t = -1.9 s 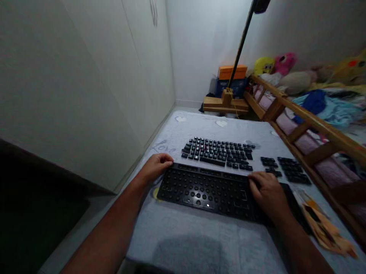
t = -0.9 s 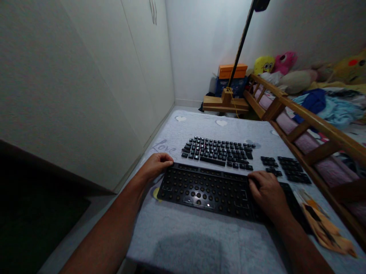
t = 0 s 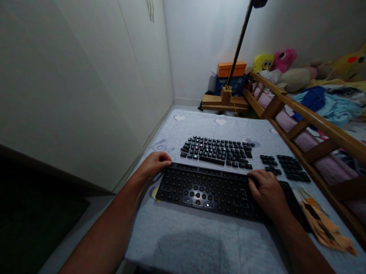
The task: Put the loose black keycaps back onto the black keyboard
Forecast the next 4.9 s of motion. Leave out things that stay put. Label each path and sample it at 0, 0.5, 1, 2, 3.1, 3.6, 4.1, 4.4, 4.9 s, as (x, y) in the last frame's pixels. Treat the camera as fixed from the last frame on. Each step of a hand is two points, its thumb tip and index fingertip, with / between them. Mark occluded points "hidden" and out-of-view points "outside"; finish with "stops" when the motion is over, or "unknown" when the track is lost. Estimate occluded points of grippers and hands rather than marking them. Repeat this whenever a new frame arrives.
black keycap: hidden hidden hidden (193, 136) (194, 137) (193, 132) (177, 160) (180, 165) (180, 164)
left hand: (173, 164)/(171, 164) (172, 160)/(169, 161) (173, 165)/(171, 163) (191, 136)/(194, 135) (194, 138)/(195, 137) (194, 134)/(194, 134) (177, 161)/(177, 161) (179, 167)/(180, 168) (179, 164)/(181, 166)

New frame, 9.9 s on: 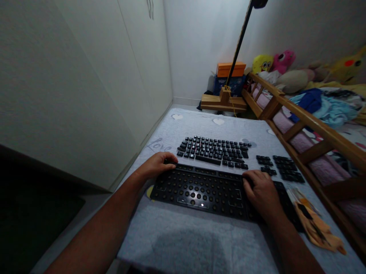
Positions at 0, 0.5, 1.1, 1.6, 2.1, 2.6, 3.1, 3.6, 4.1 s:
black keycap: hidden hidden (195, 137) (195, 137) (195, 136) (188, 132) (180, 162) (181, 165) (181, 165)
left hand: (176, 168)/(177, 165) (176, 167)/(177, 162) (192, 135)/(196, 134) (193, 137)/(196, 136) (193, 137)/(197, 138) (186, 132)/(189, 133) (177, 163)/(181, 164) (179, 166)/(182, 167) (181, 165)/(182, 168)

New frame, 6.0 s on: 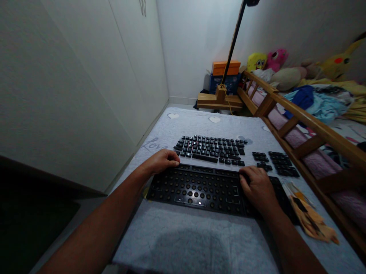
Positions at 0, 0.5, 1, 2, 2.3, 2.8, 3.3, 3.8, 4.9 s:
black keycap: hidden hidden hidden (200, 136) (200, 136) (197, 137) (192, 138) (185, 162) (183, 166)
left hand: (180, 166)/(179, 166) (178, 156)/(178, 162) (172, 158)/(171, 164) (168, 137)/(168, 138) (169, 138)/(167, 140) (169, 138)/(169, 139) (170, 137)/(169, 139) (169, 138)/(171, 139) (170, 139)/(172, 140)
right hand: (242, 175)/(238, 174) (241, 175)/(238, 174) (242, 175)/(238, 173) (211, 139)/(209, 140) (201, 134)/(200, 134) (197, 137)/(196, 136) (194, 139)/(191, 138) (186, 164)/(184, 164) (184, 167)/(184, 167)

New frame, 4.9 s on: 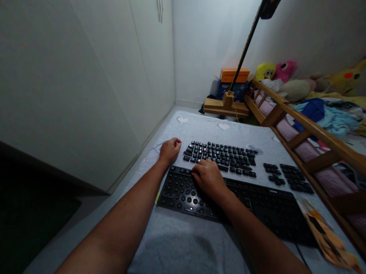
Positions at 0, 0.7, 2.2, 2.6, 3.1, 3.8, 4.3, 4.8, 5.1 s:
black keycap: hidden hidden (210, 143) (210, 143) (210, 142) (207, 146) (200, 171) (198, 172) (197, 173)
right hand: (193, 173)/(193, 174) (192, 172)/(191, 175) (194, 171)/(193, 173) (204, 160)/(201, 161) (210, 143)/(209, 142) (209, 149)/(205, 147) (203, 173)/(198, 173) (200, 176)/(196, 173) (199, 175)/(196, 175)

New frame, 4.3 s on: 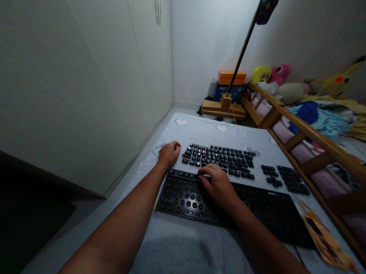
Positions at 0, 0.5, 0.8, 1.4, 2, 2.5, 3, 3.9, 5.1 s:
right hand: (202, 176)/(197, 176) (198, 179)/(194, 176) (197, 178)/(195, 178) (198, 176)/(195, 178) (197, 175)/(195, 177) (197, 176)/(195, 179) (197, 175)/(195, 179) (199, 175)/(196, 176) (214, 146)/(211, 147)

